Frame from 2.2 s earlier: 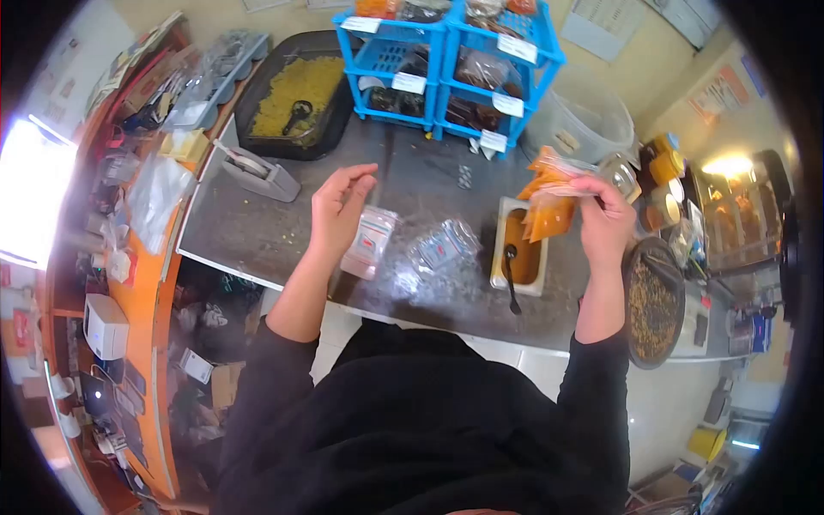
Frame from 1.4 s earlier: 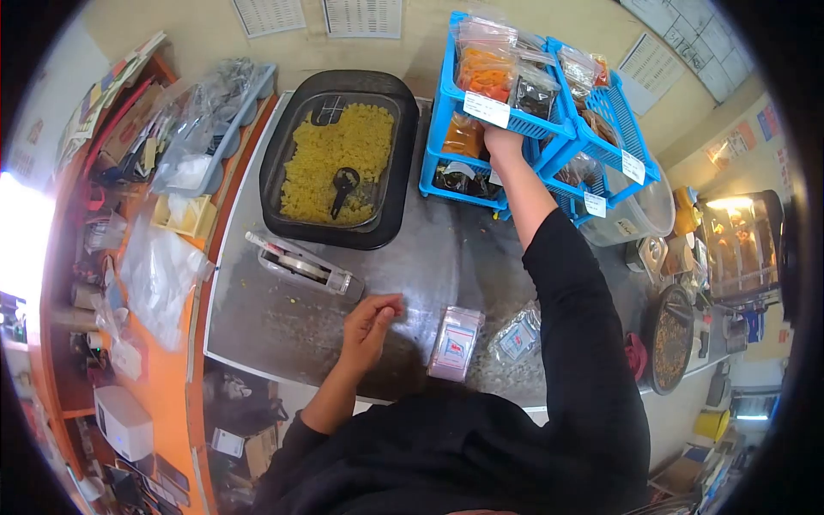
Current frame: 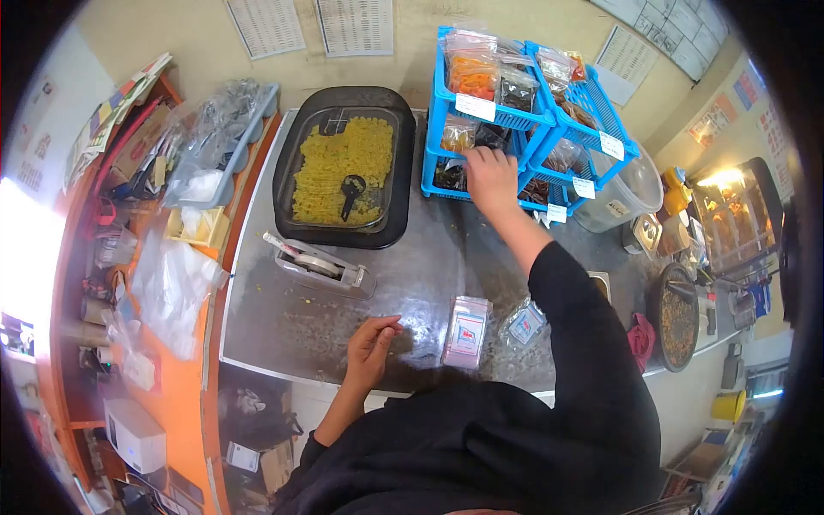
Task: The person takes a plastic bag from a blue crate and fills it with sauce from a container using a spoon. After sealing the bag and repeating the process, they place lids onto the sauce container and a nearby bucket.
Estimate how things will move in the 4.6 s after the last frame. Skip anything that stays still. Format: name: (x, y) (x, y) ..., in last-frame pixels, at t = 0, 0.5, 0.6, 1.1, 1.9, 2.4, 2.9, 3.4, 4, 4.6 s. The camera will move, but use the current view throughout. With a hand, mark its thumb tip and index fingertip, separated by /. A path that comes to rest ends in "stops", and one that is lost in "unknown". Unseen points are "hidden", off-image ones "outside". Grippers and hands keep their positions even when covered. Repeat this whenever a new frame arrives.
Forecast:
white paper label: (455, 164) (445, 164) (447, 158) (461, 156) (471, 135) (430, 280) hidden hidden hidden hidden
white paper label: (583, 188) (583, 188) (583, 188) (583, 188) (583, 188) (583, 188) (576, 185) (575, 170) (560, 321) hidden
left hand: (389, 330)/(397, 319) (391, 332)/(399, 321) (390, 331)/(398, 320) (390, 329)/(398, 318) (403, 319)/(412, 309) (415, 299)/(414, 276) (435, 312)/(445, 307) (511, 335)/(491, 308) (561, 291)/(567, 280) (594, 298)/(585, 282)
right hand: (467, 168)/(469, 155) (452, 162)/(453, 173) (455, 152)/(457, 164) (467, 145)/(465, 151) (454, 137)/(460, 139) (425, 285)/(420, 275) (580, 201)/(585, 172) (591, 174)/(586, 174) (583, 326)/(581, 316) (666, 288)/(655, 298)

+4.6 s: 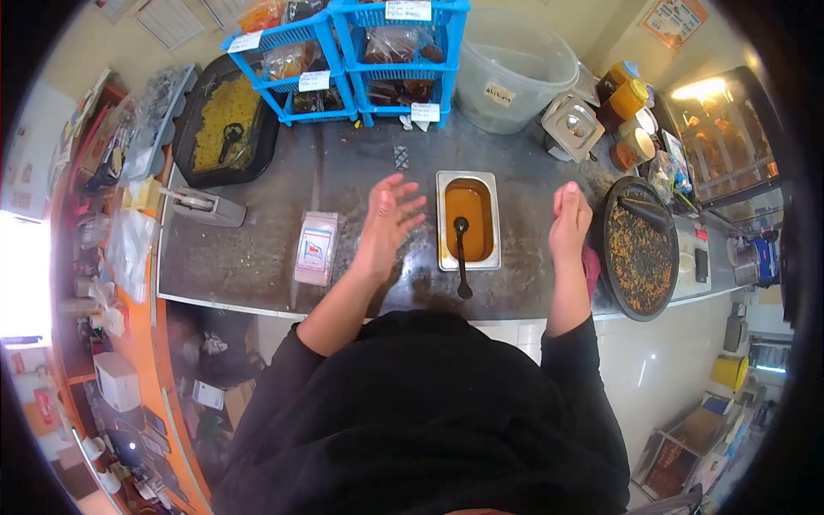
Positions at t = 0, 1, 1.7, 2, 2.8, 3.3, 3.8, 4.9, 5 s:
labelled pack of zip bags: (315, 248) (341, 236) (349, 247) (348, 251) (317, 253) (314, 244) (304, 258) stops
stack of clear zip bags: hidden hidden hidden (353, 239) (327, 233) (386, 221) (391, 231) stops
small clear zip bag: hidden hidden hidden hidden hidden hidden (338, 239) (428, 333) (437, 311)
left hand: (382, 189)/(401, 175) (354, 254)/(318, 220) (362, 270)/(323, 228) (358, 272)/(320, 229) (311, 277)/(294, 220) (316, 256)/(290, 219) (330, 253)/(334, 253) (430, 328)/(456, 289) (426, 317)/(451, 276)
right hand: (567, 185)/(552, 201) (439, 216)/(426, 203) (368, 249)/(369, 232) (361, 254)/(367, 235) (327, 230)/(334, 222) (381, 237)/(389, 232) (350, 245)/(353, 239) (442, 324)/(431, 323) (466, 296)/(447, 295)

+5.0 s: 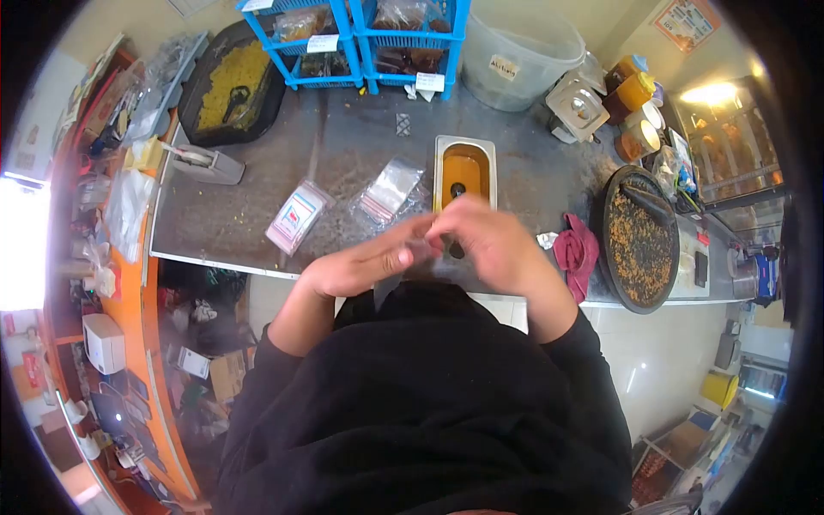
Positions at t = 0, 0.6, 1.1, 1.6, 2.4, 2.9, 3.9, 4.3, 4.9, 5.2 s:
small clear zip bag: (425, 257) (392, 193) (401, 186) (432, 177) (448, 162) (452, 163) (483, 176) (486, 183) (439, 169) (389, 231)
black long-handled spoon: (457, 196) (494, 193) (500, 209) (524, 189) (522, 174) (486, 217) (461, 213) stops
left hand: (412, 257)/(442, 223) (413, 218)/(361, 149) (428, 210)/(366, 139) (455, 204)/(406, 125) (486, 190)/(425, 106) (484, 189)/(441, 107) (466, 167)/(463, 162) (471, 174)/(468, 168) (413, 159)/(414, 161) (376, 210)/(376, 214)
right hand: (457, 246)/(436, 241) (508, 195)/(504, 191) (528, 200)/(524, 198) (562, 185)/(559, 184) (572, 197)/(578, 189) (492, 209)/(490, 203) (494, 183)/(500, 180) (487, 183)/(491, 176) (568, 216)/(576, 199) (574, 257)/(579, 252)

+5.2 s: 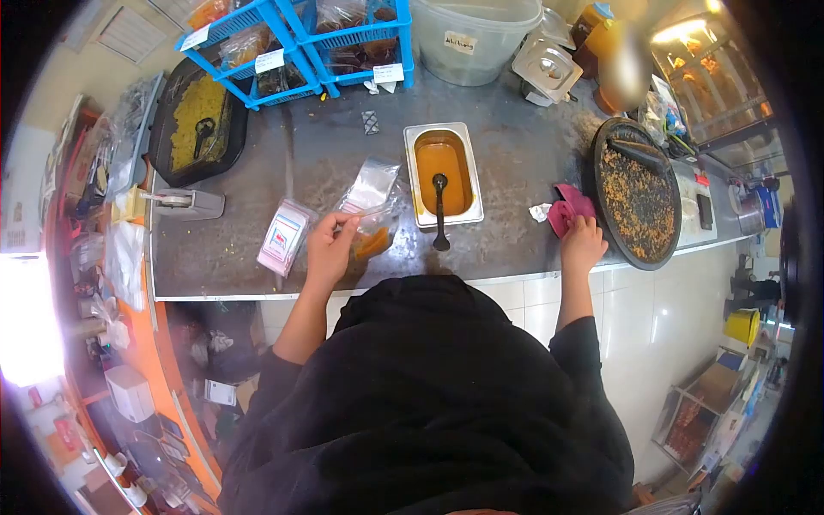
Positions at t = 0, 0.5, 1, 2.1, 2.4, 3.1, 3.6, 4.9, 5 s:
small clear zip bag: (369, 239) (332, 241) (303, 243) stops
small clear zip bag: hidden hidden (372, 180) (413, 190) (425, 181) (412, 211) (417, 221) (380, 191) (389, 191)
black long-handled spoon: (440, 211) (440, 211) (440, 211) (440, 211) (440, 211) (440, 211) (440, 211) (492, 186) (496, 180)
left hand: (356, 219)/(356, 221) (321, 215)/(315, 197) (372, 178)/(365, 179) (415, 205)/(411, 216) (412, 205)/(413, 210) (394, 201)/(374, 209) (401, 223)/(426, 197) (410, 208)/(356, 144) (415, 208)/(364, 140)
right hand: (571, 225)/(576, 218) (532, 187)/(531, 178) (454, 181)/(456, 166) (420, 216)/(417, 203) (429, 208)/(426, 195) (429, 233)/(430, 230) (451, 215)/(433, 205) (527, 175)/(523, 175) (532, 169)/(529, 168)

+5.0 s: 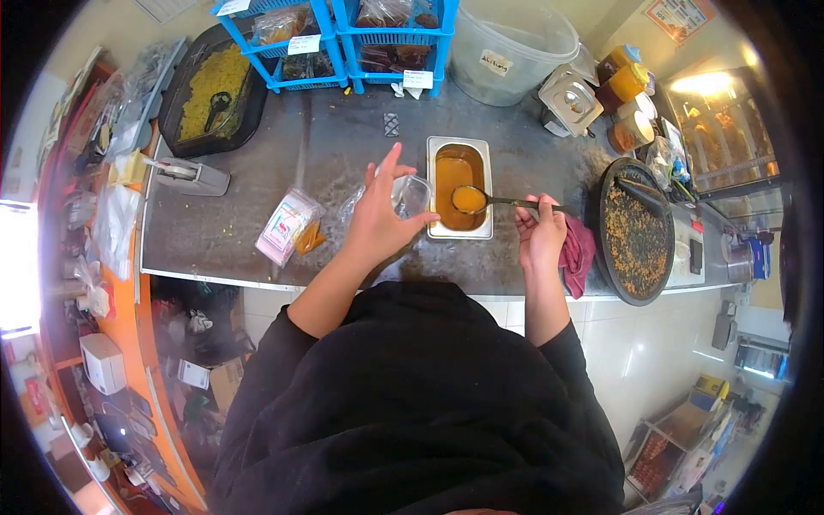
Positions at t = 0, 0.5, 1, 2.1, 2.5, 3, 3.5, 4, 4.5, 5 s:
small clear zip bag: (412, 198) (460, 193) (458, 188) (405, 228) (340, 261) (306, 242) (300, 232) (301, 235) stops
small clear zip bag: hidden hidden hidden hidden hidden hidden (366, 200) (337, 225) (373, 246) (390, 251)
black long-handled spoon: (510, 202) (539, 184) (533, 178) (446, 225) stops
left hand: (434, 219)/(397, 143) (475, 215)/(441, 130) (474, 209)/(432, 127) (387, 207)/(393, 199) (326, 240)/(329, 233) (289, 235)/(292, 232) (298, 215)/(290, 201) (333, 223)/(333, 234) (371, 243)/(358, 246) (375, 249)/(363, 254)
right hand: (546, 197)/(543, 196) (589, 196)/(588, 187) (586, 193)/(581, 185) (428, 205)/(428, 194) (339, 243)/(336, 232) (350, 220)/(350, 216) (377, 196)/(378, 196) (342, 233)/(350, 217) (384, 246)/(384, 235) (406, 255)/(404, 246)

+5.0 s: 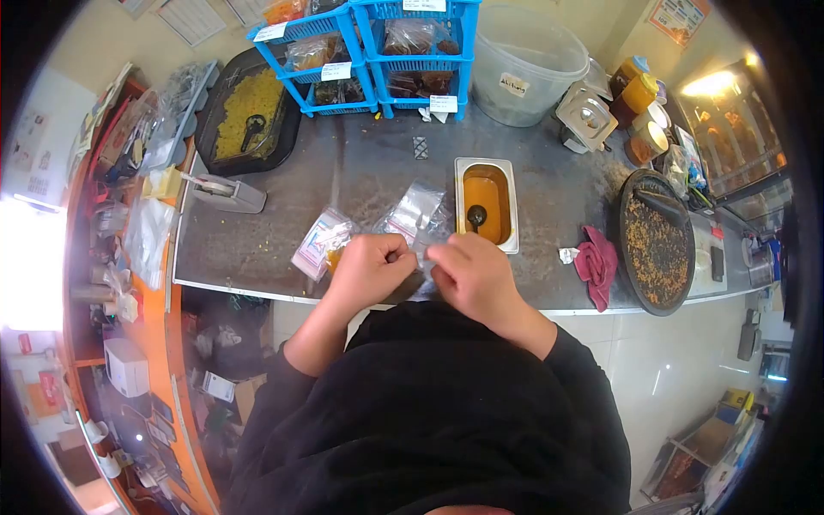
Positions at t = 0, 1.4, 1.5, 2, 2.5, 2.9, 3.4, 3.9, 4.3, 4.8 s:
small clear zip bag: (424, 261) (422, 222) (425, 220) (459, 215) (485, 205) (482, 207) (475, 207) (475, 215) (435, 236) (376, 247)
black long-handled spoon: (476, 227) (516, 227) (519, 227) (541, 209) (555, 207) (542, 219) (529, 222) (485, 251) stops
left hand: (409, 260)/(398, 265) (450, 247)/(402, 173) (452, 245)/(407, 172) (477, 237)/(440, 159) (504, 232)/(457, 144) (502, 226)/(457, 143) (497, 226)/(457, 144) (480, 208)/(445, 155) (423, 221)/(423, 216) (370, 239)/(367, 230)
right hand: (438, 264)/(436, 255) (537, 216)/(536, 213) (542, 219)/(541, 216) (577, 205)/(576, 201) (594, 222)/(599, 216) (590, 239)/(594, 235) (538, 225)/(535, 223) (479, 224)/(485, 213) (449, 224)/(453, 212) (377, 237)/(380, 231)

